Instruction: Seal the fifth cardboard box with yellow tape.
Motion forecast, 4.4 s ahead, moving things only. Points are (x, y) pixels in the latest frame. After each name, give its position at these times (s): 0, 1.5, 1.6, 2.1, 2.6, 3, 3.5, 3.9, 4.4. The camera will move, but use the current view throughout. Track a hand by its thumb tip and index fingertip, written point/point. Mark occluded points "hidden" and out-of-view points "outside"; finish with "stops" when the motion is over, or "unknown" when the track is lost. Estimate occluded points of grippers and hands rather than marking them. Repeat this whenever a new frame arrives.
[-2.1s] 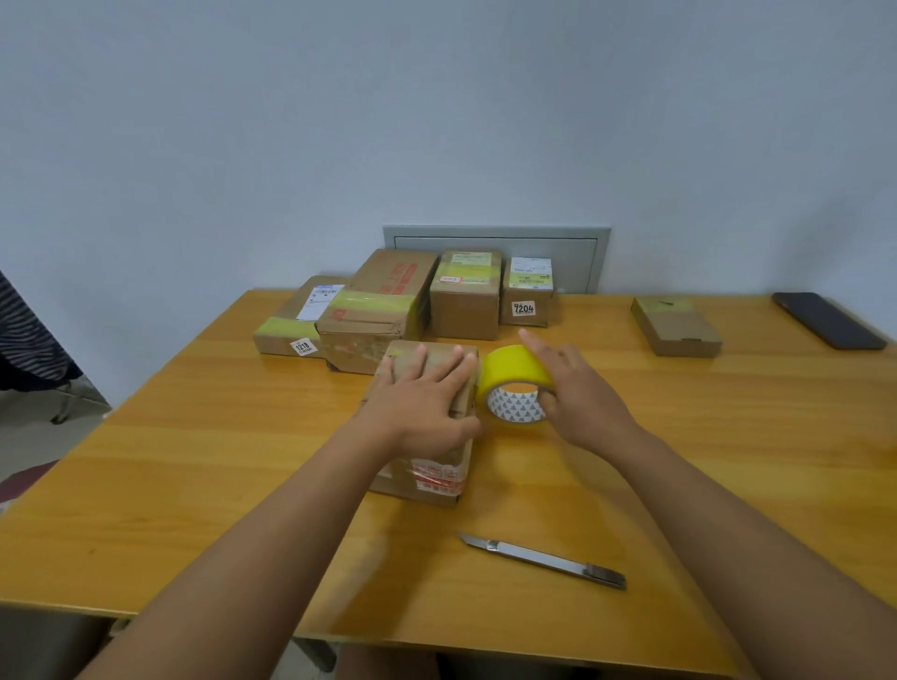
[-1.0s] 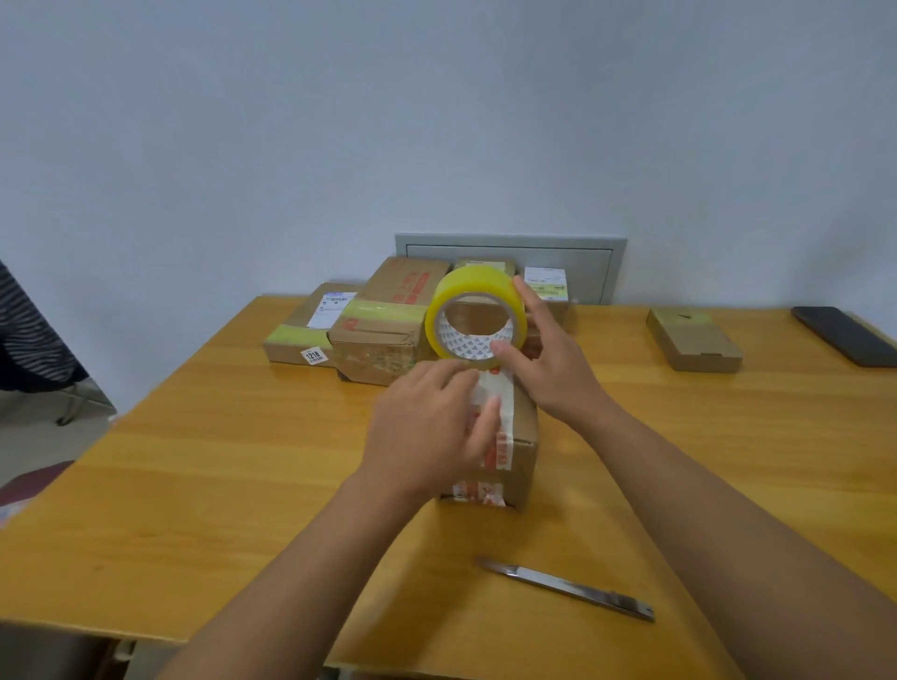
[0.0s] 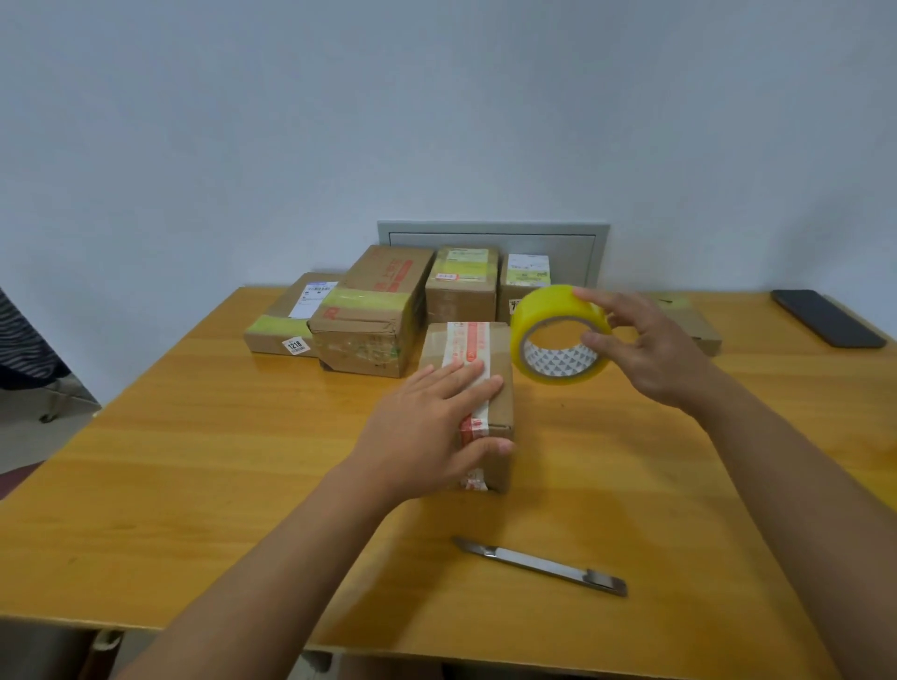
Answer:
cardboard box with red-and-white tape: (467, 404) (453, 401) (448, 401) (417, 407) (447, 417) (454, 415) (457, 405) stops
yellow tape roll: (559, 334) (535, 342) (529, 339) (474, 313) (423, 317) (424, 316) (549, 340) (553, 350) (554, 369)
left hand: (510, 443)/(498, 371) (497, 405)/(470, 332) (493, 407)/(466, 329) (424, 385)/(434, 305) (396, 400)/(399, 373) (492, 442)/(479, 393) (494, 441)/(479, 393) (499, 440)/(480, 394) (516, 402)/(486, 354)
right hand: (584, 338)/(575, 290) (524, 371)/(546, 341) (516, 371)/(539, 338) (467, 342)/(485, 310) (429, 341)/(449, 315) (427, 349)/(450, 322) (560, 344)/(560, 284) (566, 357)/(568, 297) (570, 376)/(579, 320)

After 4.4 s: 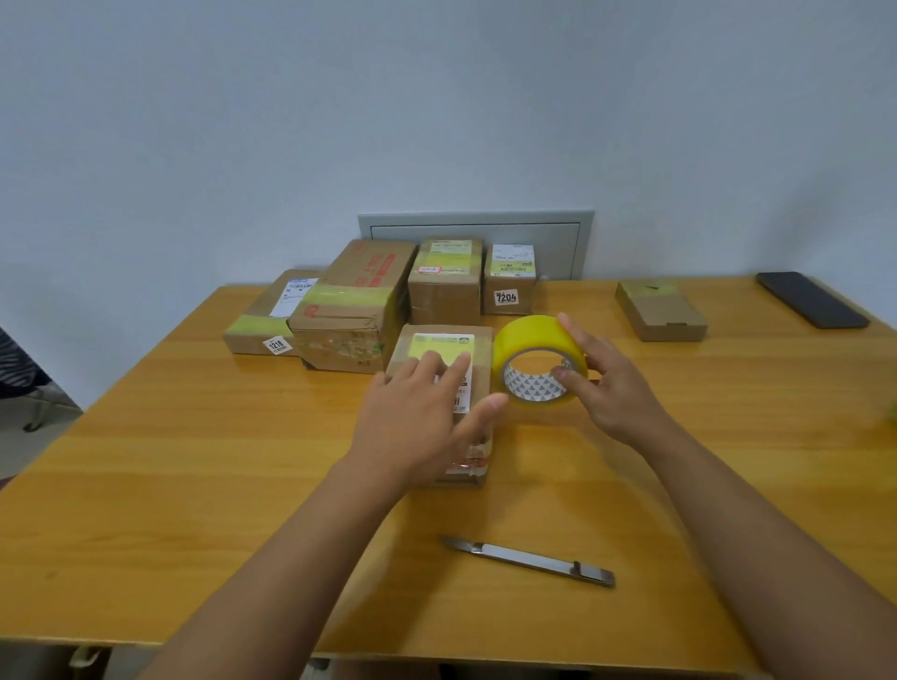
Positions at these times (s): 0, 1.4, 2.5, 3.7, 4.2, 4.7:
cardboard box with red-and-white tape: (440, 402) (436, 405) (427, 419) (415, 408) (403, 398) (437, 415)
yellow tape roll: (538, 360) (533, 361) (407, 301) (508, 360) (439, 302) (419, 313)
left hand: (498, 396)/(468, 348) (491, 401)/(473, 334) (476, 439)/(450, 382) (451, 419)/(428, 371) (369, 394)/(360, 352) (430, 412)/(423, 373)
right hand: (555, 367)/(562, 310) (552, 366)/(559, 311) (419, 330)/(444, 256) (526, 371)/(534, 315) (457, 320)/(480, 259) (438, 339)/(447, 271)

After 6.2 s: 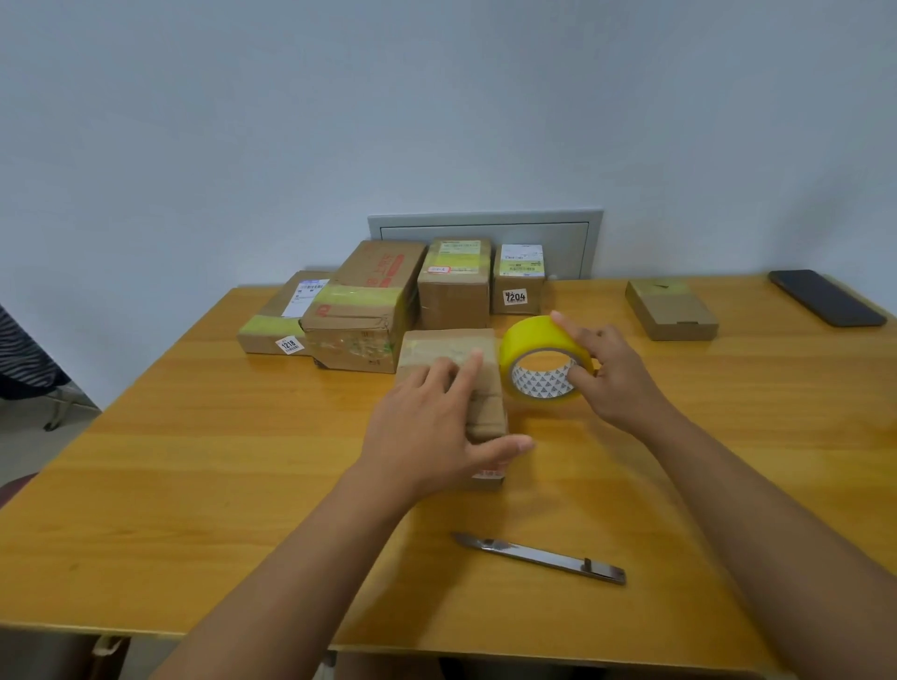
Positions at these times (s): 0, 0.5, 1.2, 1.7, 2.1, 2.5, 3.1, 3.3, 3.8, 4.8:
cardboard box with red-and-white tape: (450, 405) (453, 405) (442, 403) (447, 420) (430, 423) (425, 415) (435, 408) (433, 407) (432, 388) (456, 406)
yellow tape roll: (544, 359) (544, 363) (536, 353) (463, 298) (421, 305) (466, 307) (532, 353) (527, 358) (488, 306) (439, 307)
left hand: (526, 435)/(481, 343) (514, 406)/(466, 334) (492, 401)/(468, 333) (421, 391)/(441, 347) (479, 457)/(469, 389) (469, 456)/(462, 392) (474, 446)/(467, 383) (470, 442)/(460, 381) (423, 396)/(412, 348) (497, 444)/(476, 391)
right hand: (565, 359)/(560, 304) (566, 365)/(562, 310) (560, 352)/(561, 291) (463, 326)/(502, 255) (422, 341)/(464, 253) (479, 330)/(492, 244) (548, 366)/(544, 299) (540, 373)/(546, 311) (511, 314)/(518, 267) (448, 338)/(468, 303)

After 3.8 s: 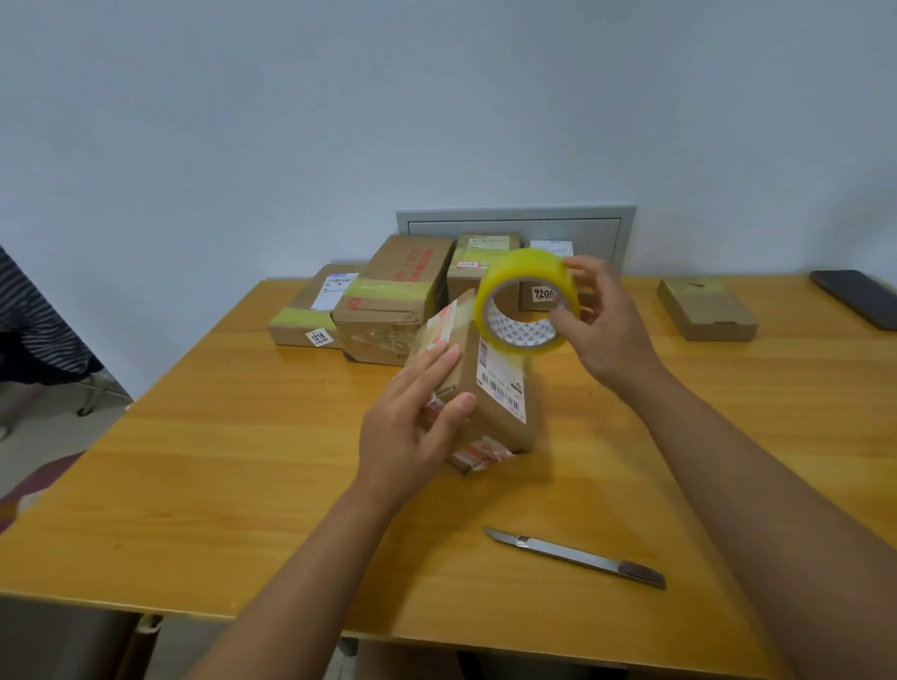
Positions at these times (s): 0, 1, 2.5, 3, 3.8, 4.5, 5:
cardboard box with red-and-white tape: (471, 383) (492, 401) (498, 392) (478, 377) (474, 401) (460, 403) (456, 405)
yellow tape roll: (526, 301) (474, 302) (593, 362) (541, 294) (499, 282) (442, 285) (433, 292)
left hand: (463, 390)/(451, 342) (534, 442)/(511, 387) (544, 419)/(537, 393) (485, 376)/(476, 332) (470, 346)/(460, 290) (511, 416)/(494, 376) (516, 404)/(495, 369)
right hand: (549, 310)/(557, 262) (484, 333)/(503, 298) (611, 375)/(620, 308) (559, 311)/(571, 247) (508, 313)/(510, 275) (453, 315)/(466, 290) (451, 316)/(461, 272)

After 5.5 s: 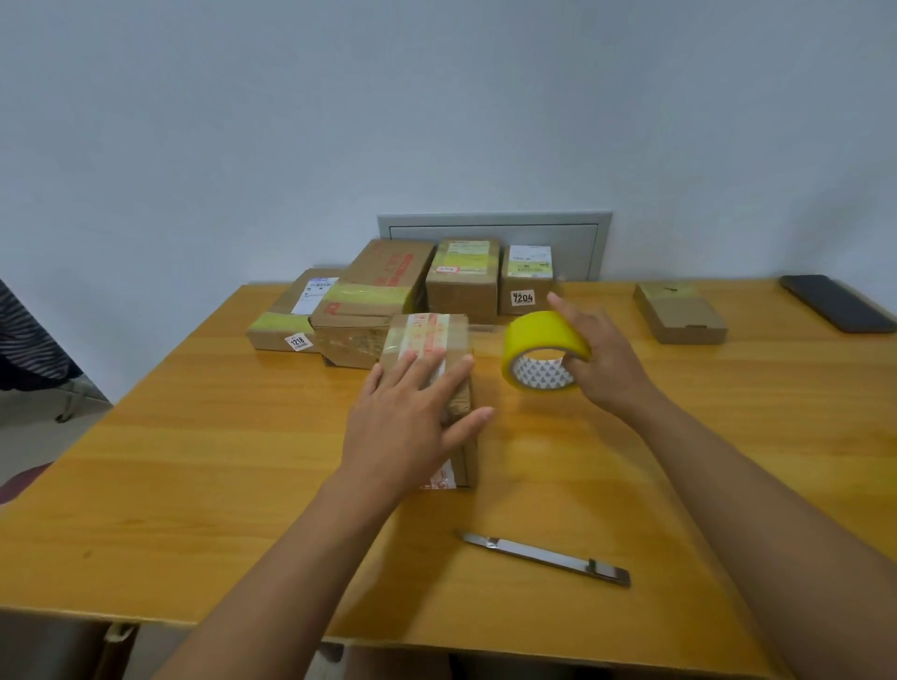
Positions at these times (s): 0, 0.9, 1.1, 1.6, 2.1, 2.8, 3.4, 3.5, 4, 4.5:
cardboard box with red-and-white tape: (428, 400) (435, 403) (428, 401) (472, 413) (470, 414) (469, 415) (464, 413) (457, 409) stops
yellow tape roll: (544, 351) (527, 378) (532, 369) (495, 315) (483, 318) (563, 361) (556, 378) (552, 380) (672, 394) (680, 395)
left hand: (492, 409)/(469, 354) (482, 374)/(505, 342) (464, 371)/(489, 338) (429, 388)/(458, 367) (519, 453)/(517, 395) (539, 448)/(521, 375) (533, 391)/(512, 334) (519, 389)/(510, 332) stops
right hand: (566, 358)/(551, 293) (549, 384)/(538, 321) (554, 373)/(549, 308) (504, 332)/(514, 290) (491, 341)/(498, 290) (588, 361)/(585, 304) (562, 393)/(593, 339) (553, 399)/(584, 350) (706, 389)/(692, 333) (601, 480)/(589, 446)

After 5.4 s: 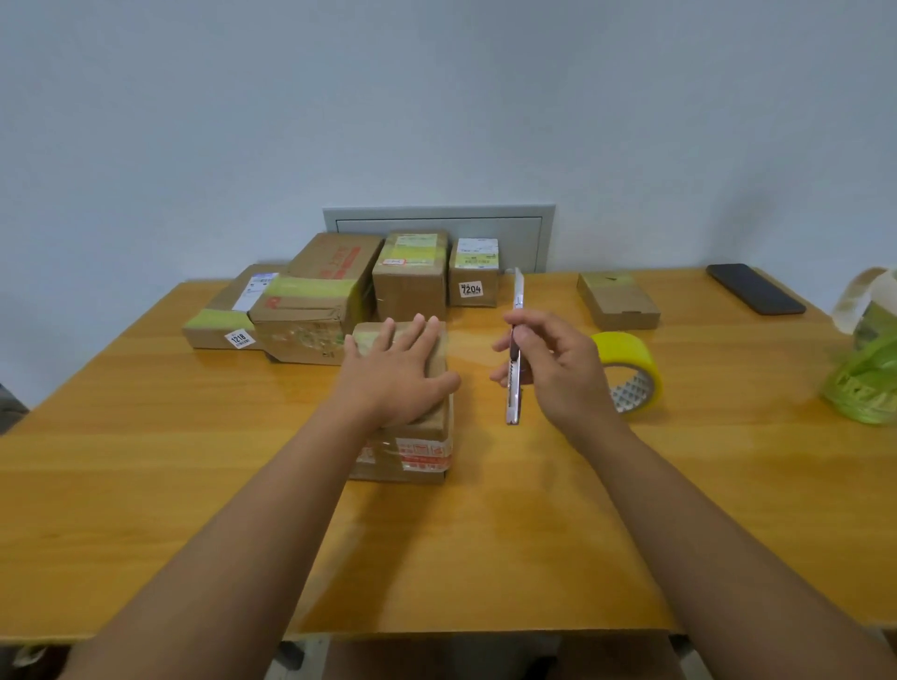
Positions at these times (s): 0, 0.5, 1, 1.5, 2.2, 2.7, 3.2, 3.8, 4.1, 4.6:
silver utility knife: (514, 349) (518, 350) (492, 363) (494, 377) (508, 439) (527, 510) (511, 542) stops
left hand: (460, 369)/(440, 314) (432, 349)/(434, 315) stops
right hand: (524, 330)/(502, 318) (492, 342)/(483, 328) (472, 358)/(466, 332) (473, 369)/(464, 348) (527, 452)/(489, 406) (528, 517)/(511, 498) (480, 490)/(472, 470) (470, 363)/(473, 367) (468, 362)/(473, 367) (500, 362)/(502, 362)

